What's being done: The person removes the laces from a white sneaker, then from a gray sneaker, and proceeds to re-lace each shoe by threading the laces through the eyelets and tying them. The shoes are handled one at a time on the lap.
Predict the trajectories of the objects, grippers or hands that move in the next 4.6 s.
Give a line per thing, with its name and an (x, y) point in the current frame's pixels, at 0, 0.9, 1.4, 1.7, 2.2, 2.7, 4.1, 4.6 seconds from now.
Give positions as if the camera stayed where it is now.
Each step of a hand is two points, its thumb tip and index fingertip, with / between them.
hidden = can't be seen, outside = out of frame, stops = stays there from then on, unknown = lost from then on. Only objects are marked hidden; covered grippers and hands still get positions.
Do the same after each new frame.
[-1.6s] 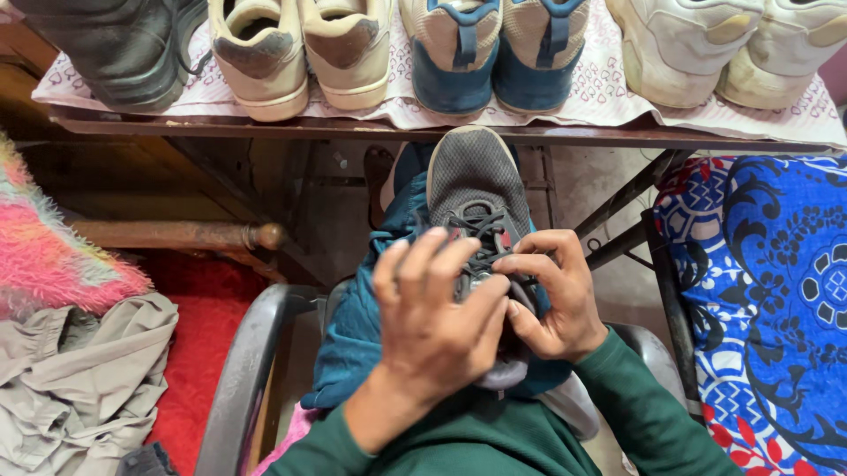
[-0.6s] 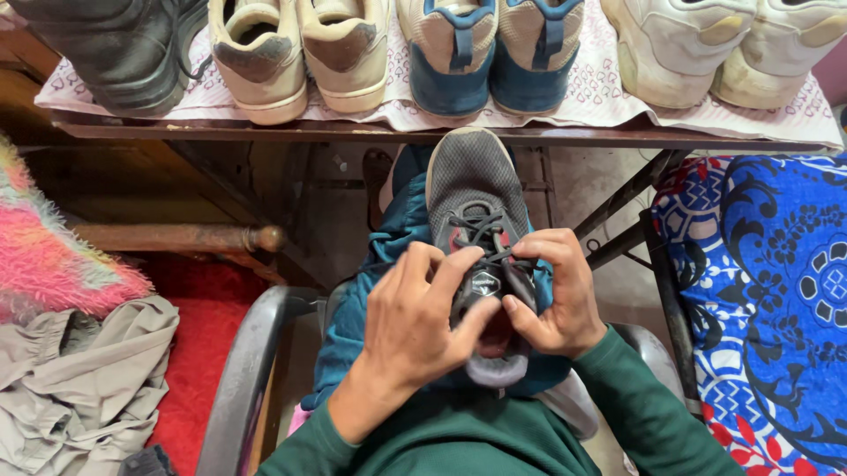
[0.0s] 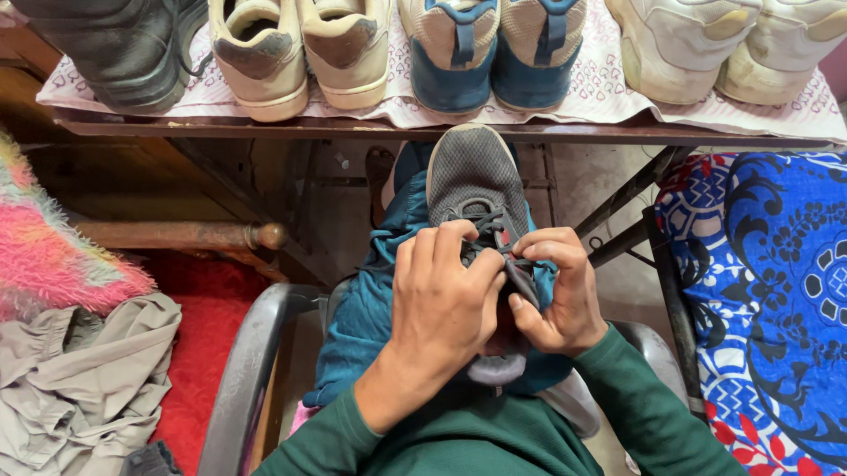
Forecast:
dark shoelace: (483, 227) (482, 223) (439, 241) (476, 234) (468, 236) (477, 225) (491, 235) (481, 228)
left hand: (500, 279)/(493, 264) (498, 266)/(492, 257) (279, 183)/(280, 193) (429, 245)/(363, 186) (471, 287)/(464, 243) (462, 277)/(475, 236) (468, 275)/(476, 233) (461, 276)/(474, 238)
right hand: (515, 295)/(539, 253) (521, 292)/(541, 251) (537, 290)/(551, 245) (529, 291)/(528, 247) (491, 286)/(485, 262) (498, 260)/(515, 260) (566, 223)/(567, 205) (532, 233)/(543, 237)

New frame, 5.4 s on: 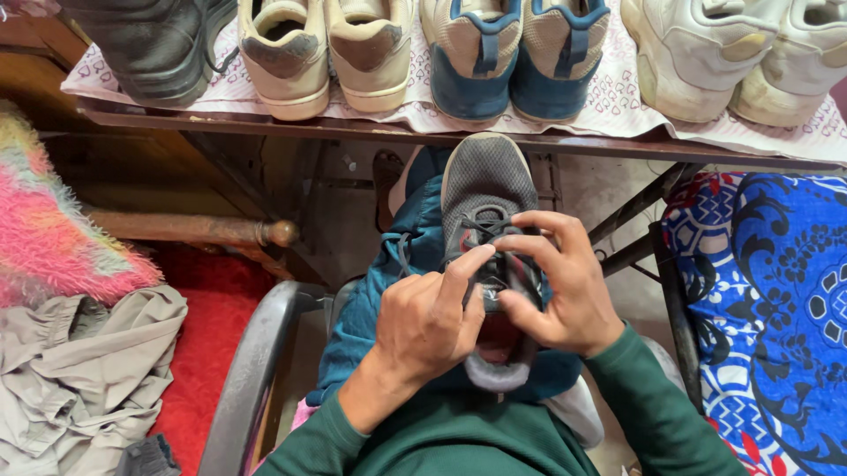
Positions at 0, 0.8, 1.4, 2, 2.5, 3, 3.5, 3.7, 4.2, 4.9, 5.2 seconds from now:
dark shoelace: (484, 230) (500, 219) (490, 233) (492, 221) (456, 234) (501, 222) (462, 232) (462, 234) (496, 233) (491, 234) (495, 218)
left hand: (481, 288)/(484, 239) (513, 265)/(512, 246) (461, 216)/(442, 191) (503, 250)/(491, 244) (368, 182)/(342, 167) (506, 254)/(499, 242) (323, 177)/(324, 194) (318, 184)/(303, 187) (483, 252)/(473, 245) (452, 243)/(422, 218) (481, 276)/(496, 225)
right hand: (513, 296)/(513, 243) (523, 292)/(523, 235) (521, 302)/(514, 239) (517, 305)/(512, 238) (528, 300)/(521, 235) (523, 307)/(520, 240) (530, 307)/(521, 240) (530, 306)/(522, 240) (528, 307)/(522, 240) (535, 310)/(518, 241) (511, 264)/(509, 237)

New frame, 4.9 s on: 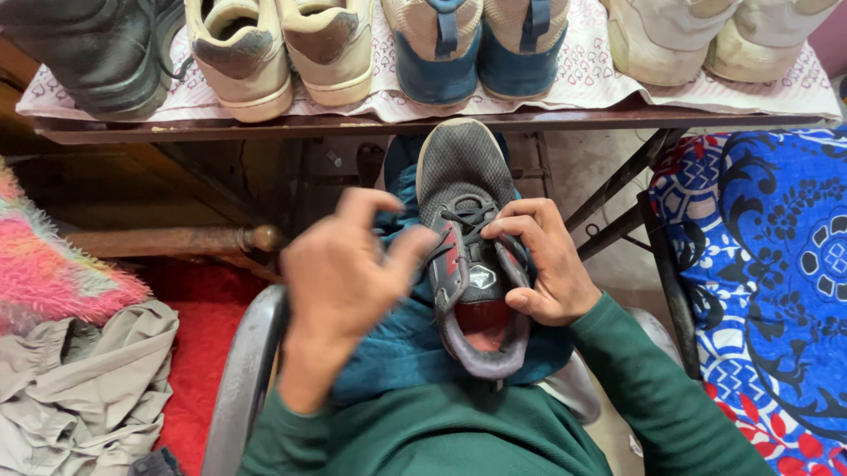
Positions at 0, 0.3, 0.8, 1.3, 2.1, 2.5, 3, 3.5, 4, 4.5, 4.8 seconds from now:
dark shoelace: (463, 225) (468, 207) (468, 208) (491, 216) (498, 217) (483, 218) (500, 219) (479, 208) (480, 205) (482, 202) (451, 211)
left hand: (425, 237)/(393, 213) (458, 267)/(468, 215) (457, 272)/(476, 202) (456, 268)/(468, 198) (447, 262)/(460, 197) (456, 267)/(471, 202) (431, 258)/(440, 200) (450, 256)/(454, 198) (474, 257)/(485, 227) (499, 242)/(483, 235) (416, 187)/(415, 211)
right hand: (512, 298)/(494, 229) (488, 253)/(484, 226) (478, 248)/(485, 239) (518, 227)/(525, 204) (573, 189)/(590, 186) (480, 249)/(489, 237) (626, 178)/(648, 166) (504, 270)/(515, 188) (521, 265)/(527, 202) (532, 268)/(529, 205) (535, 263)/(531, 203)

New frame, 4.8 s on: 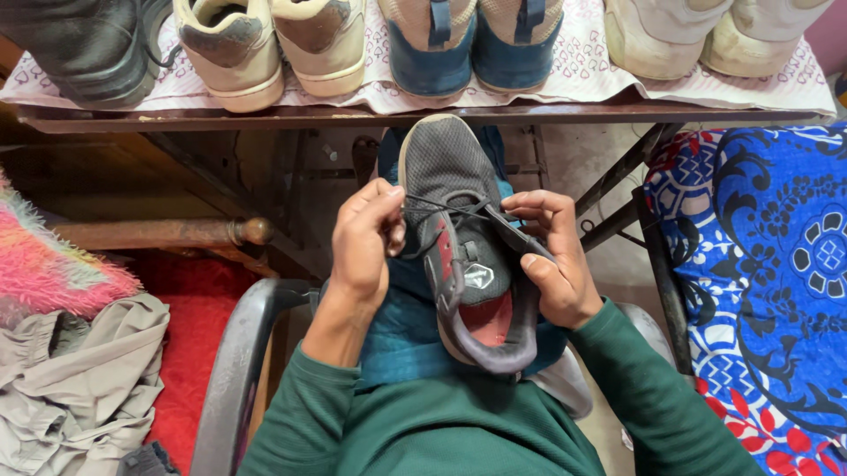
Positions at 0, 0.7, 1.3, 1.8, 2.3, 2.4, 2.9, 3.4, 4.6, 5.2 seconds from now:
dark shoelace: (443, 208) (474, 201) (467, 196) (422, 205) (432, 227) (458, 209) (461, 206) (466, 214) (470, 205) (466, 206)
left hand: (407, 184)/(407, 208) (467, 212)/(461, 206) (492, 234)/(480, 211) (327, 167)/(316, 179) (401, 206)/(370, 192) (476, 254)/(441, 215) (445, 258)/(445, 202) (431, 256)/(434, 215) stops
right hand: (527, 260)/(523, 199) (517, 262)/(512, 205) (518, 265)/(511, 208) (523, 262)/(515, 205) (523, 263)/(516, 208) (521, 263)/(511, 207) (472, 263)/(470, 227) (475, 235)/(493, 225) (532, 181)/(521, 158) (497, 207)/(500, 197)

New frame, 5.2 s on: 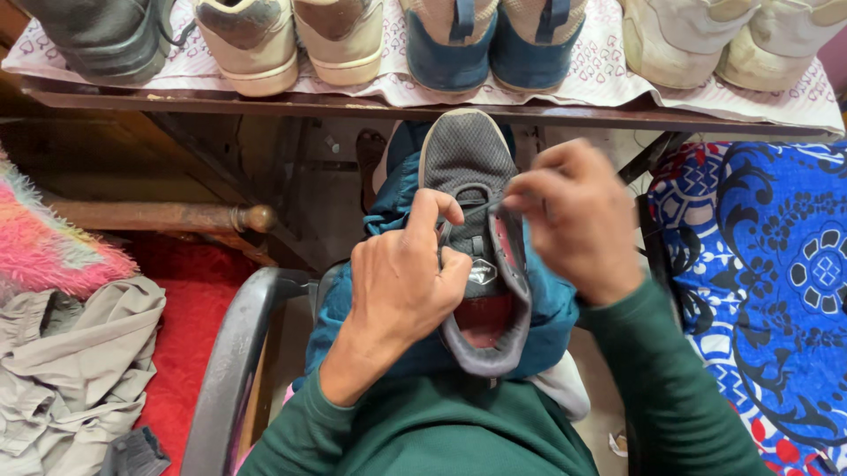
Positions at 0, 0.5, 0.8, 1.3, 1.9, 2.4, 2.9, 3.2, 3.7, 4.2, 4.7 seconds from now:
dark shoelace: (484, 205) (497, 205) (471, 202) (511, 201) (477, 207) (476, 203) (460, 199) (472, 204) (431, 208) (366, 193) (433, 195)
left hand: (446, 249)/(448, 214) (458, 250)/(457, 221) (455, 246)/(451, 217) (454, 248)/(448, 218) (450, 246)/(444, 216) (459, 244)/(450, 212) (444, 213)/(429, 193) (453, 217)/(431, 224) (400, 193)/(391, 221) (190, 161)/(212, 188) (460, 220)/(452, 203)
right hand: (515, 208)/(519, 197) (551, 181)/(562, 164) (469, 228)/(478, 218) (613, 166)/(621, 160) (501, 215)/(506, 210) (563, 188)/(579, 164) (482, 265)/(474, 217) (491, 283)/(495, 233) (499, 280)/(502, 238) (506, 279)/(512, 241) (504, 276)/(513, 239)

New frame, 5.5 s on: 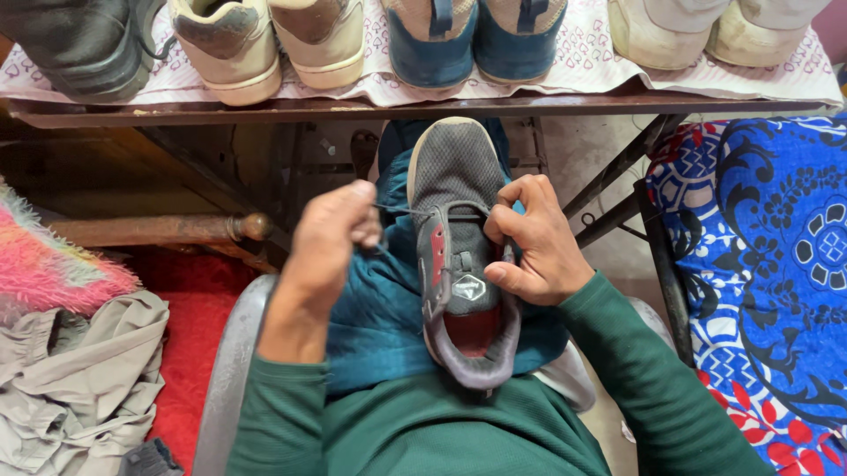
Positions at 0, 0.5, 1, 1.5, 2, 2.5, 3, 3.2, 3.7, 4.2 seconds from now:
dark shoelace: (397, 213) (360, 181) (417, 206) (422, 201) (417, 215) (336, 202) (327, 184) (403, 186) (420, 205) (428, 210)
left hand: (365, 184)/(366, 214) (243, 164)/(280, 173) (438, 222)/(438, 195) (436, 218)/(422, 213) (439, 209)/(414, 235) (292, 163)/(295, 205) (281, 162)/(322, 155) (428, 203)/(421, 170) (437, 216)/(421, 212) (442, 212)/(424, 226)

